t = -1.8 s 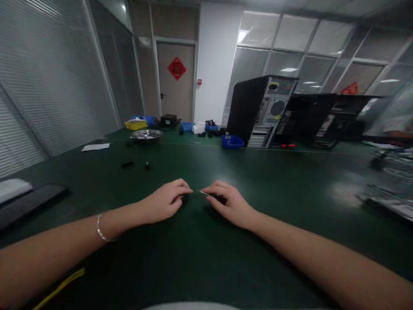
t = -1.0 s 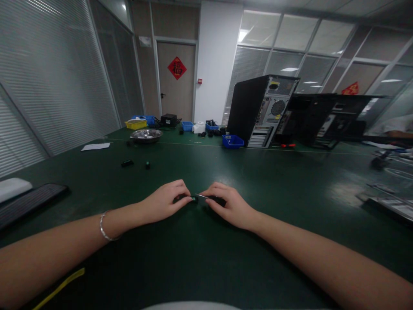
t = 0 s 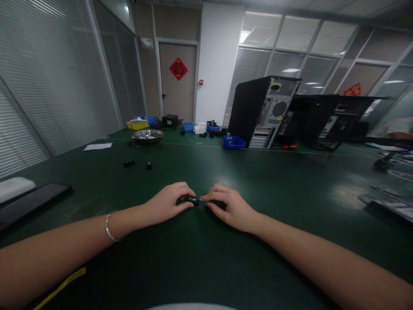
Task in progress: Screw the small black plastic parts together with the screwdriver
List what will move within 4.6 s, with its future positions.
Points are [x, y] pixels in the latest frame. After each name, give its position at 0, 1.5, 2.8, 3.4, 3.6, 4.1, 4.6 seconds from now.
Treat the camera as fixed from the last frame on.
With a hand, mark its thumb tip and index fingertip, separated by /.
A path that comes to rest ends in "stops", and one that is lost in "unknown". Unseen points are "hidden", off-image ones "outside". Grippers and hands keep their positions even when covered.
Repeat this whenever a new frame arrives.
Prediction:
small black plastic part: [192, 201] [194, 193] [198, 209] stops
left hand: [194, 206]/[197, 201] [196, 197]/[197, 190] [199, 219]/[203, 194] [203, 203]/[202, 207] [203, 199]/[199, 206] [203, 218]/[202, 204] [201, 218]/[203, 206]
right hand: [211, 207]/[200, 201] [209, 196]/[199, 190] [204, 216]/[196, 207] [206, 209]/[201, 205] [205, 211]/[201, 202] [204, 214]/[200, 207] [206, 212]/[200, 206]

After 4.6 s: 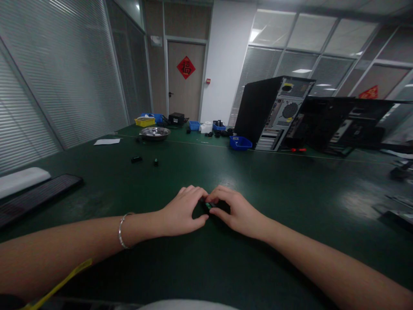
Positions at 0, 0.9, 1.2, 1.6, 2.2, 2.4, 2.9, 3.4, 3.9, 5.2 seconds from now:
small screwdriver: hidden hidden hidden hidden hidden hidden [215, 197] [219, 200] [219, 200] [225, 196]
small black plastic part: [206, 207] [206, 207] [206, 208] [206, 208] [211, 212] [211, 213] [211, 214] [205, 207] [155, 156] [148, 162]
small black plastic part: [137, 159] [137, 159] [137, 159] [137, 159] [137, 159] [137, 159] [137, 159] [137, 159] hidden [198, 198]
left hand: [208, 217]/[210, 205] [211, 219]/[210, 206] [212, 220]/[211, 206] [211, 220]/[210, 206] [208, 222]/[211, 212] [208, 217]/[211, 216] [209, 215]/[211, 216] [201, 204]/[203, 207] [152, 155]/[153, 156] [197, 200]/[205, 190]
right hand: [213, 212]/[207, 205] [211, 211]/[208, 207] [211, 211]/[207, 208] [210, 212]/[206, 208] [212, 218]/[206, 199] [215, 218]/[212, 211] [217, 217]/[215, 222] [221, 205]/[214, 199] [224, 204]/[214, 199] [225, 201]/[217, 195]

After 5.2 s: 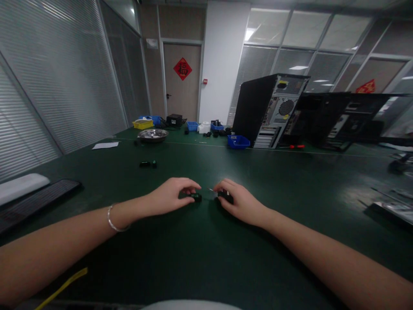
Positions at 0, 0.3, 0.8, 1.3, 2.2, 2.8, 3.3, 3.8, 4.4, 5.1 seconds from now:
small screwdriver: [223, 195] [222, 197] [220, 201] [220, 201] [220, 202] [220, 203] [220, 195] [220, 201] stops
left hand: [194, 200]/[202, 190] [197, 204]/[200, 197] stops
right hand: [222, 200]/[215, 194] [221, 202]/[213, 198] [221, 207]/[213, 204] [220, 208]/[212, 203] [221, 208]/[213, 204] [220, 209]/[211, 205] [218, 200]/[212, 196] [220, 207]/[213, 205] [217, 207]/[210, 203] [215, 204]/[212, 199]

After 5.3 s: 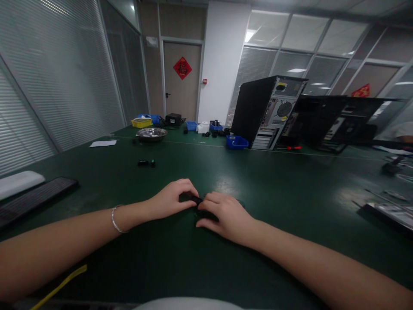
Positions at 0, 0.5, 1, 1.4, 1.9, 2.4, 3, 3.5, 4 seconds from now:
small screwdriver: [224, 200] [236, 202] hidden hidden hidden hidden hidden hidden hidden
tiny green circuit board: [199, 213] [201, 207] [204, 201] stops
left hand: [196, 205]/[199, 200] [196, 202]/[200, 198] [198, 206]/[203, 201] [199, 210]/[203, 203] [208, 219]/[203, 202] [206, 216]/[202, 199] [203, 211]/[205, 197] [205, 213]/[202, 195] [204, 208]/[204, 194]
right hand: [198, 224]/[199, 212] [201, 217]/[195, 213] [209, 205]/[202, 201] [208, 203]/[201, 197] [207, 206]/[200, 196] [207, 208]/[201, 198] [207, 209]/[201, 200] [207, 206]/[203, 197] [206, 206]/[202, 199]

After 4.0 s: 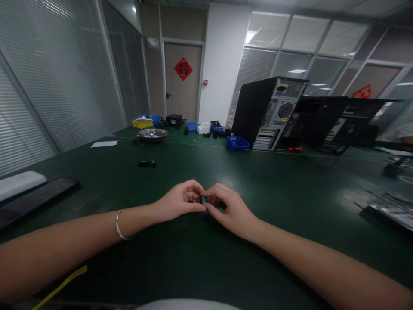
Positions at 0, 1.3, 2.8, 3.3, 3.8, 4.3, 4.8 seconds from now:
small screwdriver: hidden hidden [223, 192] [222, 192] [223, 193] [223, 191] [236, 194]
small black plastic part: [202, 200] [201, 201] [138, 158] stops
small black plastic part: [154, 164] [154, 164] [154, 164] [161, 162] [190, 188] [204, 201] [189, 188]
left hand: [205, 209]/[205, 195] [203, 201]/[201, 188] [146, 156]/[144, 153] [169, 169]/[169, 158] [189, 191]/[199, 185] [200, 206]/[213, 195] [191, 191]/[200, 183]
right hand: [207, 207]/[203, 200] [207, 211]/[200, 196] [221, 197]/[217, 191] [221, 197]/[216, 191] [224, 197]/[216, 193] [226, 196]/[217, 191] [206, 205]/[198, 201]

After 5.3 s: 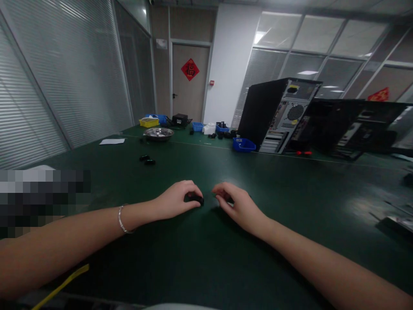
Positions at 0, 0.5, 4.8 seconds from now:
small black plastic part: [196, 199] [201, 210] [208, 225]
tiny green circuit board: [216, 196] [215, 194] [220, 205]
left hand: [200, 206]/[204, 200] [210, 224]/[212, 208] unknown
right hand: [219, 199]/[212, 195] [216, 199]/[213, 191] [223, 208]/[220, 208]

